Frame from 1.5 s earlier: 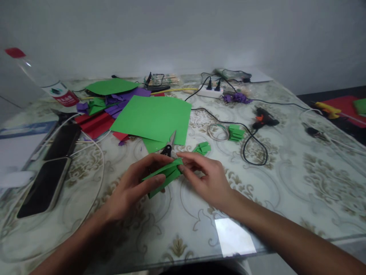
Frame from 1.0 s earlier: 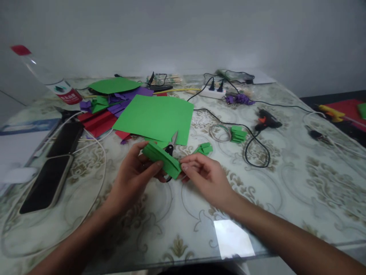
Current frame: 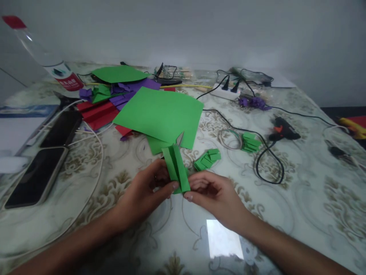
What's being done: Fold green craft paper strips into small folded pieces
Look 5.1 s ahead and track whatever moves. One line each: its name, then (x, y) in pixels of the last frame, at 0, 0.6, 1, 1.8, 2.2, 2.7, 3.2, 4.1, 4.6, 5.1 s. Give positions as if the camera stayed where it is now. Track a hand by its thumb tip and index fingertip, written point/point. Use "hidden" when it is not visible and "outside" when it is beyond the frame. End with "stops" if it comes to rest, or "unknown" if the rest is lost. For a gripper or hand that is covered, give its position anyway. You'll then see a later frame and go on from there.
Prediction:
folded green paper strip: (177, 168) (184, 168) (184, 168) (184, 168) (185, 167) (186, 170) (190, 169) (187, 203) (187, 193) (186, 191)
left hand: (179, 185)/(175, 178) (174, 185)/(178, 180) (176, 190)/(181, 187) (181, 186)/(180, 188) (180, 189)/(182, 189) (178, 189)/(185, 191) (178, 187)/(170, 170) (175, 190)/(185, 195) (177, 196)/(183, 188) (183, 193)/(182, 192)
right hand: (182, 199)/(185, 185) (185, 197)/(188, 186) (186, 198)/(188, 186) (186, 191)/(186, 188) (188, 188)/(186, 187) (188, 189)/(190, 188) (192, 189)/(199, 179) (194, 189)/(191, 188) (188, 193)/(192, 189) (189, 192)/(192, 191)

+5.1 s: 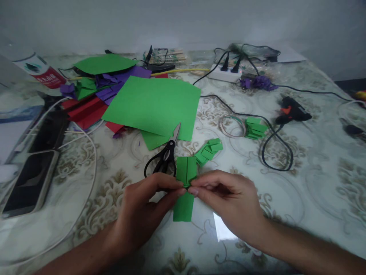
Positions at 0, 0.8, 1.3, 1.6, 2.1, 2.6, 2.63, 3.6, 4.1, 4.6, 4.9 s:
left hand: (182, 190)/(180, 189) (182, 189)/(182, 185) (182, 190)/(181, 190) (181, 189)/(180, 188) (180, 190)/(177, 191) (180, 188)/(177, 189) (180, 188)/(177, 188) (181, 182)/(169, 177) (183, 187)/(171, 183) (183, 185)/(184, 184) (181, 184)/(183, 185)
right hand: (188, 189)/(191, 188) (188, 190)/(191, 184) (187, 189)/(190, 187) (188, 188)/(189, 187) (188, 189)/(191, 186) (190, 188)/(192, 185) (190, 188)/(191, 185) (196, 180)/(192, 174) (197, 180)/(195, 180) (195, 183)/(203, 180) (193, 183)/(202, 177)

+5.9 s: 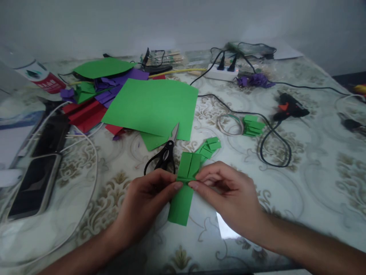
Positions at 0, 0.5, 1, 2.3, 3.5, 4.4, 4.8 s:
folded green paper strip: (185, 189) (185, 189) (184, 190) (187, 196) stops
right hand: (190, 184)/(197, 181) (192, 183)/(195, 183) (191, 183)/(191, 181) (190, 183)/(204, 182) (189, 183)/(200, 174) (189, 185)/(201, 178) (190, 184)/(203, 175)

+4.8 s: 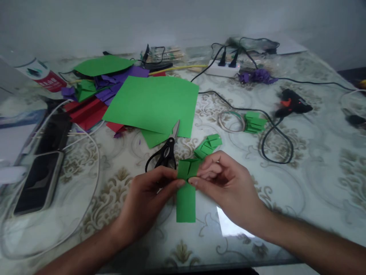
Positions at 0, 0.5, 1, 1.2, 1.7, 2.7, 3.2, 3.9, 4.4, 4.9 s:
left hand: (182, 181)/(183, 182) (180, 179)/(182, 180) (181, 181)/(184, 180) (182, 183)/(184, 179) (182, 181)/(180, 171) (180, 178)/(180, 181) (184, 184)/(184, 187) (183, 181)/(182, 180) (181, 180)/(182, 182) (182, 179)/(183, 177)
right hand: (191, 179)/(204, 171) (191, 177)/(205, 172) (185, 182)/(194, 177) (186, 181)/(194, 183) (185, 181)/(193, 186) (186, 183)/(195, 193) (185, 188)/(191, 196) (187, 183)/(196, 193) (187, 184)/(197, 194) (187, 183)/(196, 191)

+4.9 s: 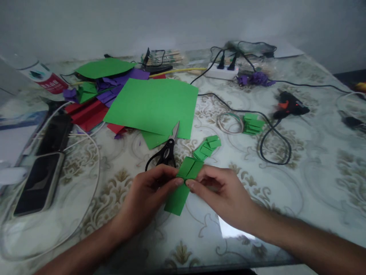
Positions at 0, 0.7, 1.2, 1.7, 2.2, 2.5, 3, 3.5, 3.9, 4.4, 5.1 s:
folded green paper strip: (183, 187) (182, 188) (184, 190) (185, 192) (186, 162) (184, 163) (180, 171) (180, 180) (180, 181) (179, 173) (184, 156)
left hand: (182, 180)/(182, 178) (179, 177)/(181, 180) (181, 179)/(179, 184) (181, 176)/(176, 182) (179, 182)/(178, 172) (176, 176)/(176, 179) (168, 182)/(184, 172) (170, 195)/(187, 187) (171, 198)/(185, 194) (170, 192)/(182, 191) (181, 181)/(177, 193)
right hand: (186, 183)/(195, 192) (187, 183)/(196, 192) (187, 180)/(192, 187) (194, 186)/(185, 178) (192, 175)/(195, 173) (193, 174)/(196, 170) (193, 175)/(186, 177) (190, 181)/(187, 177) (190, 183)/(187, 184) (189, 183)/(181, 189) (187, 183)/(186, 178)

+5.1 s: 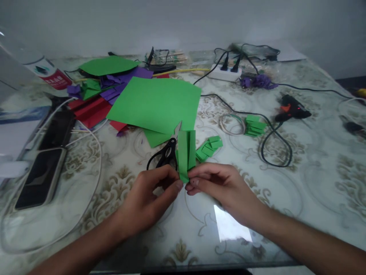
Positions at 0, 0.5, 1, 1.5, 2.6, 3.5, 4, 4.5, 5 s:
folded green paper strip: (186, 155) (192, 158) (189, 159) (189, 174) (194, 217) (199, 216) (198, 221) (197, 222) (200, 224)
left hand: (183, 180)/(179, 191) (186, 179)/(181, 193) (181, 178)/(176, 180) (172, 174)/(173, 175) unknown
right hand: (190, 182)/(188, 176) (189, 183)/(187, 183) (194, 182)/(188, 185) (206, 163)/(212, 155) (194, 194)/(193, 191) (194, 192)/(193, 195) (197, 194)/(193, 200) (196, 194)/(194, 200) (194, 195)/(195, 199)

